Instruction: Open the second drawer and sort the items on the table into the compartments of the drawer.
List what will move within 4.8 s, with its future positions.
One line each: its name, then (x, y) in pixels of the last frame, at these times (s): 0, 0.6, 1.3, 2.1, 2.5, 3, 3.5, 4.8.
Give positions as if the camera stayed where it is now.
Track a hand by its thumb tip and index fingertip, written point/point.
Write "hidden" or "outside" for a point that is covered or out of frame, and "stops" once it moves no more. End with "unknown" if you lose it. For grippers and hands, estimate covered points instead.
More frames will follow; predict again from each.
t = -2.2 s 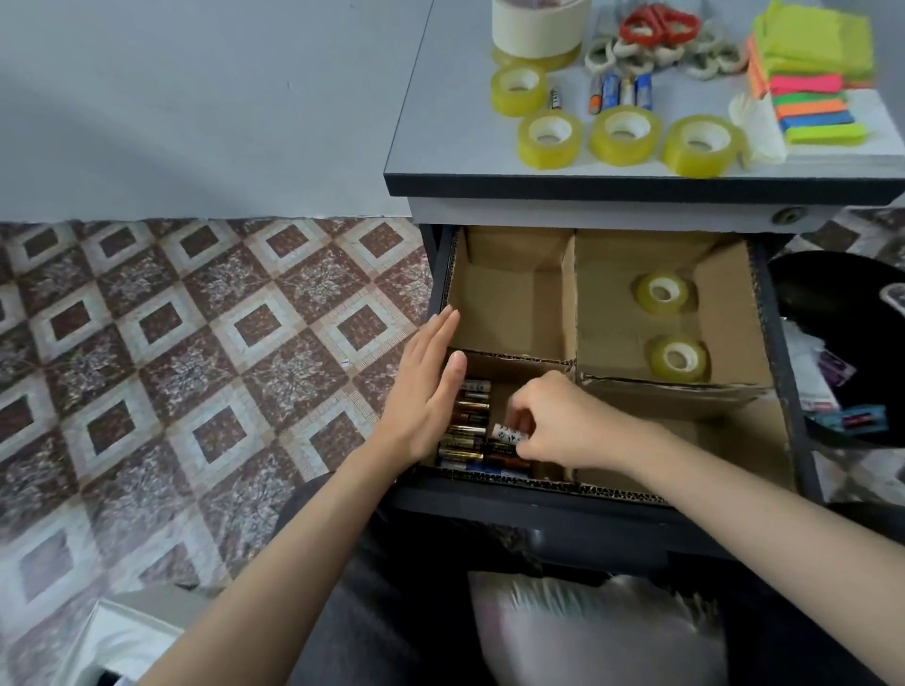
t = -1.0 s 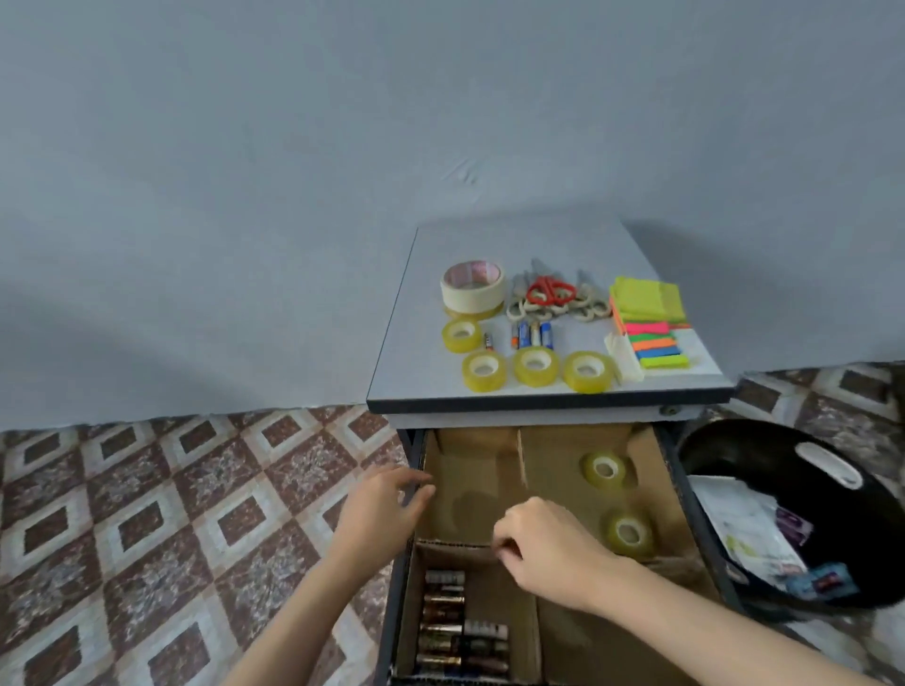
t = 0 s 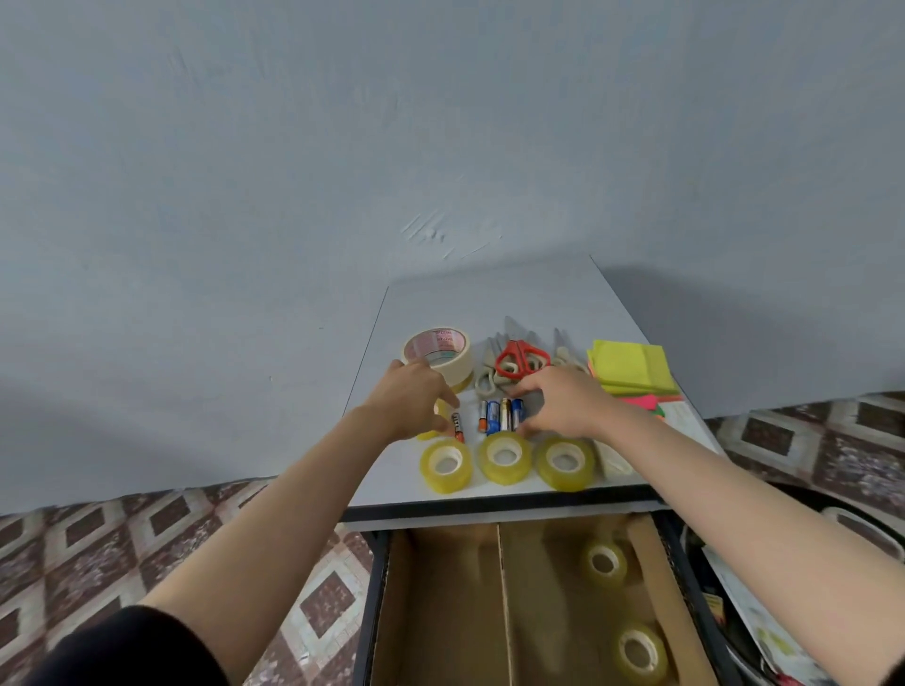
thin black and silver battery: (457, 423) (468, 419) (445, 395) outside outside outside stops
blue and white battery: (518, 413) (518, 413) (519, 385) (524, 677) (520, 683) (525, 679) outside outside
left hand: (454, 419)/(460, 395) (480, 437)/(474, 400) (454, 415)/(454, 381) outside outside outside outside/(375, 639) outside/(379, 639)
right hand: (511, 426)/(501, 383) (513, 428)/(502, 382) (507, 397)/(508, 381) (518, 683)/(520, 639) (517, 685)/(510, 650) (523, 681)/(521, 653) outside outside

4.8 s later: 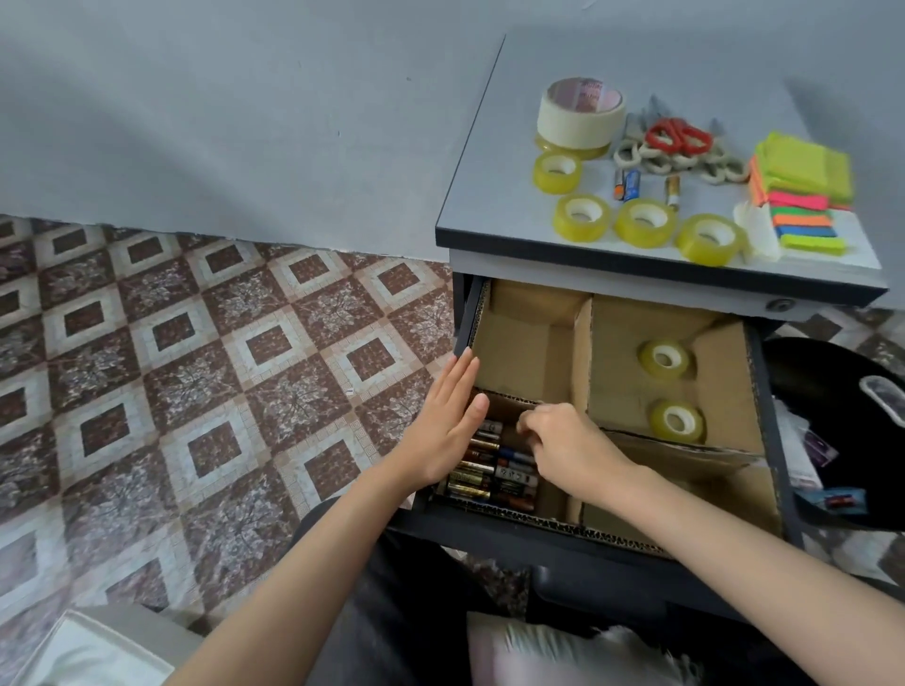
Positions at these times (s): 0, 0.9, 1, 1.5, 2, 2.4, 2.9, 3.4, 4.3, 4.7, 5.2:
blue battery: (632, 184) (632, 184) (632, 184) (632, 184) (632, 184) (636, 184) (639, 163) (597, 316) (532, 456) (531, 446) (530, 448)
gold and white battery: (672, 191) (672, 191) (672, 191) (676, 195) (689, 192) (691, 186) (717, 169) (670, 294) (598, 391) (595, 400) (602, 396)
thin orange and silver battery: (619, 184) (619, 184) (619, 184) (626, 184) (631, 169) (624, 169) (675, 185) (728, 202) stops
left hand: (485, 395)/(475, 353) (625, 154)/(625, 137) (641, 159)/(641, 146) (634, 196)/(628, 179) (645, 196)/(664, 179) (642, 184)/(651, 176) (642, 171)/(666, 139) (610, 339)/(610, 297) (510, 439)/(535, 436) (515, 434)/(538, 432) (517, 438)/(531, 437)
right hand: (537, 436)/(519, 437) (712, 174)/(691, 151) (690, 182)/(671, 150) (665, 205)/(656, 174) (677, 200)/(671, 171) (681, 191)/(674, 162) (704, 179)/(698, 135) (644, 306)/(656, 279) (589, 402)/(591, 363) (587, 413)/(587, 374) (596, 410)/(595, 371)

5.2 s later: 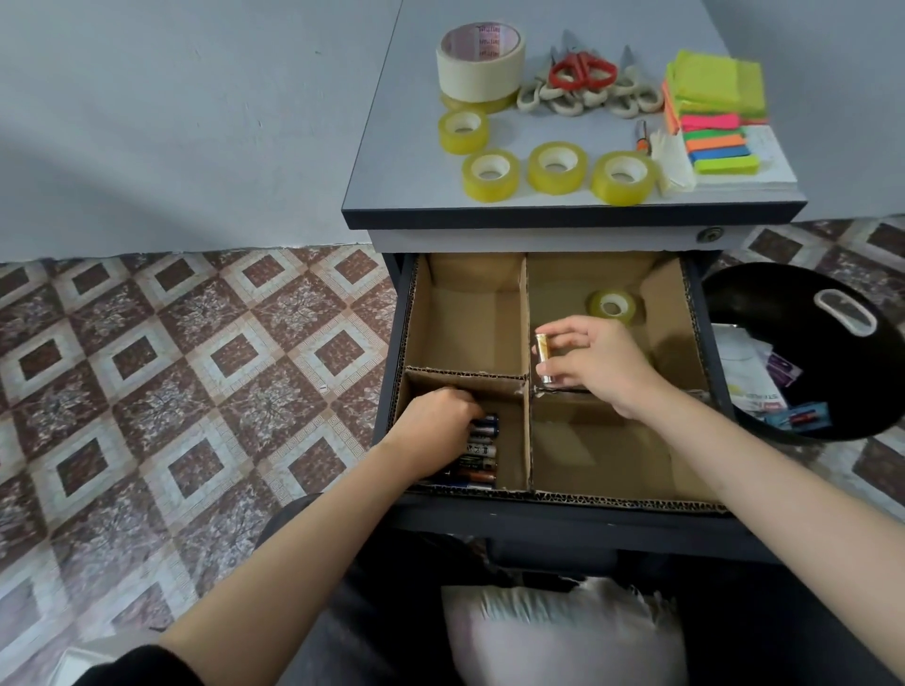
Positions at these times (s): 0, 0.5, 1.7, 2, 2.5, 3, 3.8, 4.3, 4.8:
gold and white battery: (543, 358) (488, 384) (480, 402) stops
thin orange and silver battery: (642, 137) (642, 137) (642, 137) (642, 137) (642, 137) (642, 137) (636, 136) (611, 68) (509, 262)
small yellow tape roll: (624, 178) (624, 178) (624, 178) (624, 178) (624, 178) (624, 178) (624, 178) (629, 175) (601, 198)
left hand: (469, 413)/(485, 409) (405, 369)/(401, 334) (411, 368)/(401, 333) (410, 331)/(408, 303) (457, 201)/(445, 159) (499, 147)/(485, 111) (645, 127)/(628, 112) (595, 86)/(598, 86) (508, 274)/(516, 264)
right hand: (536, 373)/(531, 334) (490, 392)/(474, 387) (483, 403)/(471, 412) (520, 274)/(505, 277) (668, 96)/(656, 103) (664, 113)/(653, 121) (743, 145)/(732, 154) (609, 184)/(627, 121) (570, 215)/(594, 149)

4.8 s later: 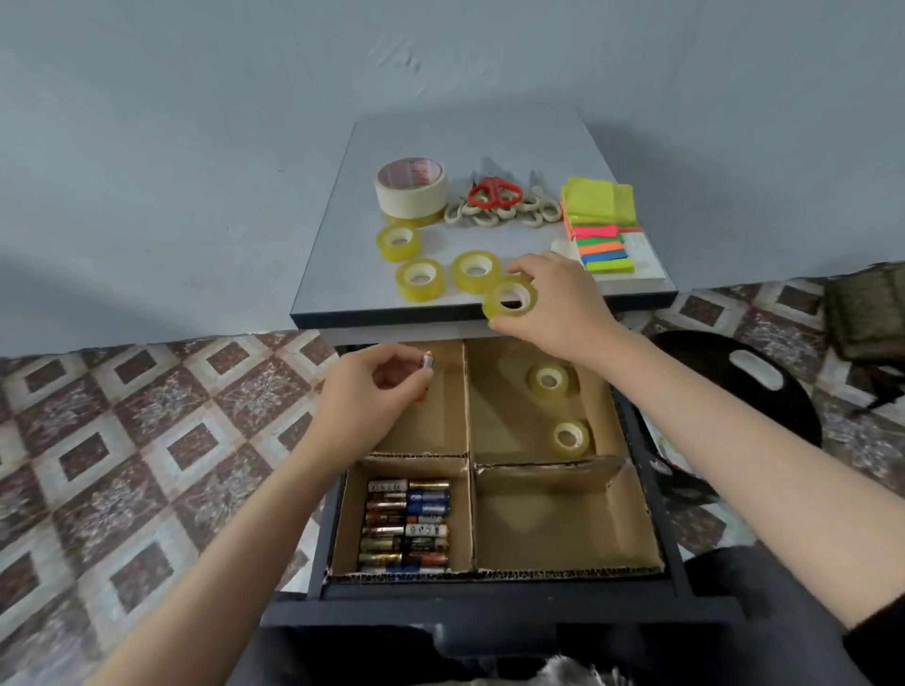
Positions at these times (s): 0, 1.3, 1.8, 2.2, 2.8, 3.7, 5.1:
thin orange and silver battery: (427, 364) (466, 557) stops
small yellow tape roll: (511, 300) (492, 419) (557, 401) (511, 392) (491, 393) stops
small yellow tape roll: (477, 270) (477, 270) (477, 270) (477, 270) (477, 270) (477, 270) (507, 325)
small yellow tape roll: (420, 279) (420, 279) (420, 279) (420, 279) (420, 279) (420, 279) (416, 322)
left hand: (431, 371)/(436, 364) (459, 539)/(467, 541) (452, 495)/(456, 510) (471, 437)/(467, 391) (471, 442)/(467, 393) (438, 338)/(437, 327) (437, 332)/(393, 288)
right hand: (486, 316)/(501, 261) (470, 434)/(479, 389) (533, 415)/(549, 372) (493, 408)/(507, 368) (492, 400)/(502, 367) (506, 325)/(503, 337) (486, 341)/(510, 316)

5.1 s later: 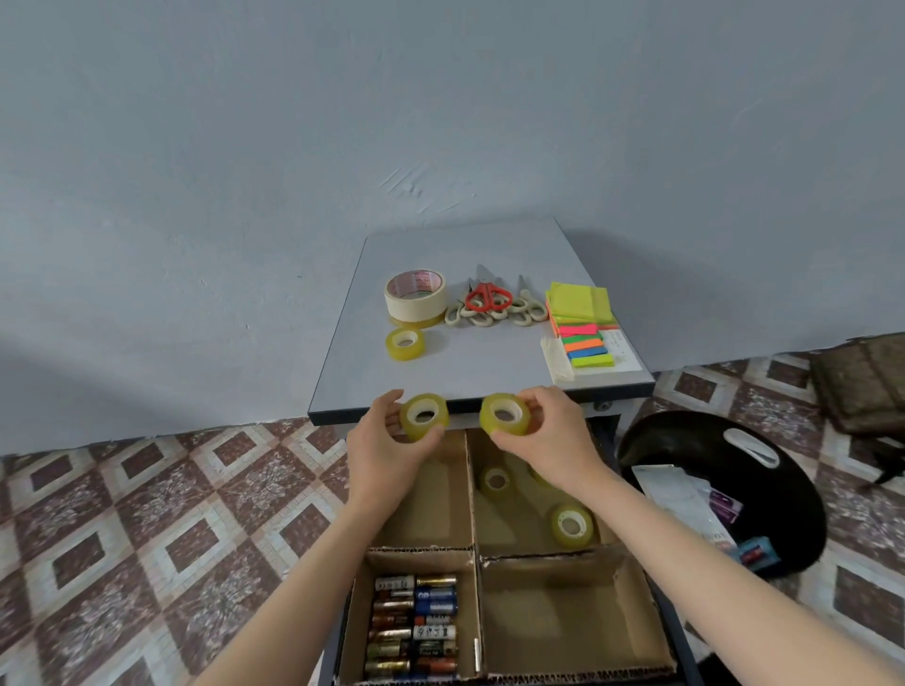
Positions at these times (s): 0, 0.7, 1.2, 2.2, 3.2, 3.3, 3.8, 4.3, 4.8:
small yellow tape roll: (505, 414) (568, 472) (560, 475) (564, 470) (562, 523) (558, 526) (548, 522) (540, 523) (541, 531)
small yellow tape roll: (423, 414) (490, 491) (501, 473) stops
left hand: (442, 423)/(402, 384) (506, 506)/(485, 457) (509, 479)/(501, 439) (498, 482)/(495, 446) (522, 512)/(502, 461) (522, 512)/(503, 463) (521, 513)/(506, 468) stops
right hand: (487, 430)/(507, 406) (557, 487)/(569, 445) (552, 491)/(554, 453) (558, 488)/(559, 441) (579, 524)/(549, 488) (571, 530)/(535, 493) (563, 528)/(534, 482) (549, 539)/(526, 482) (549, 542)/(527, 495)

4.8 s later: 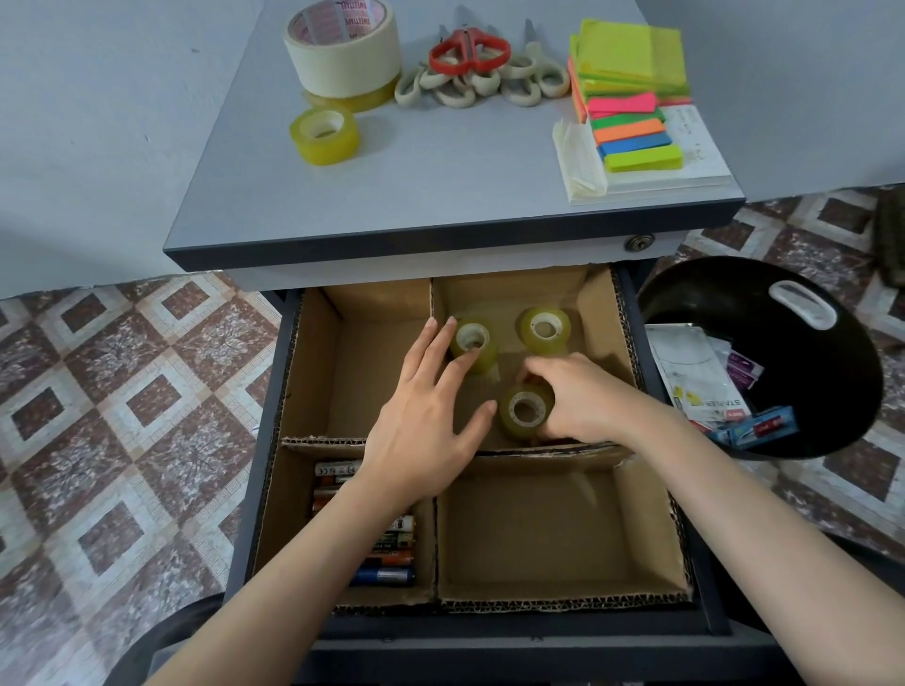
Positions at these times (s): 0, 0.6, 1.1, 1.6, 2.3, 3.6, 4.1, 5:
small yellow tape roll: (526, 410) (533, 414) (548, 419) (539, 419) (534, 425) hidden (586, 428) (586, 428)
small yellow tape roll: (325, 134) (325, 134) (325, 134) (325, 134) (325, 134) (325, 134) (325, 134) (338, 180)
left hand: (499, 392)/(483, 336) (486, 378)/(475, 330) (483, 380)/(473, 333) (486, 382)/(474, 335) (487, 383)/(473, 337) (485, 383)/(474, 340) (301, 208)/(305, 209) (366, 185)/(329, 138)
right hand: (535, 424)/(512, 365) (531, 416)/(493, 392) (564, 397)/(508, 391) (549, 407)/(538, 399) (545, 417)/(519, 422) (537, 410)/(552, 415) (522, 248)/(506, 247) (501, 255)/(475, 192)

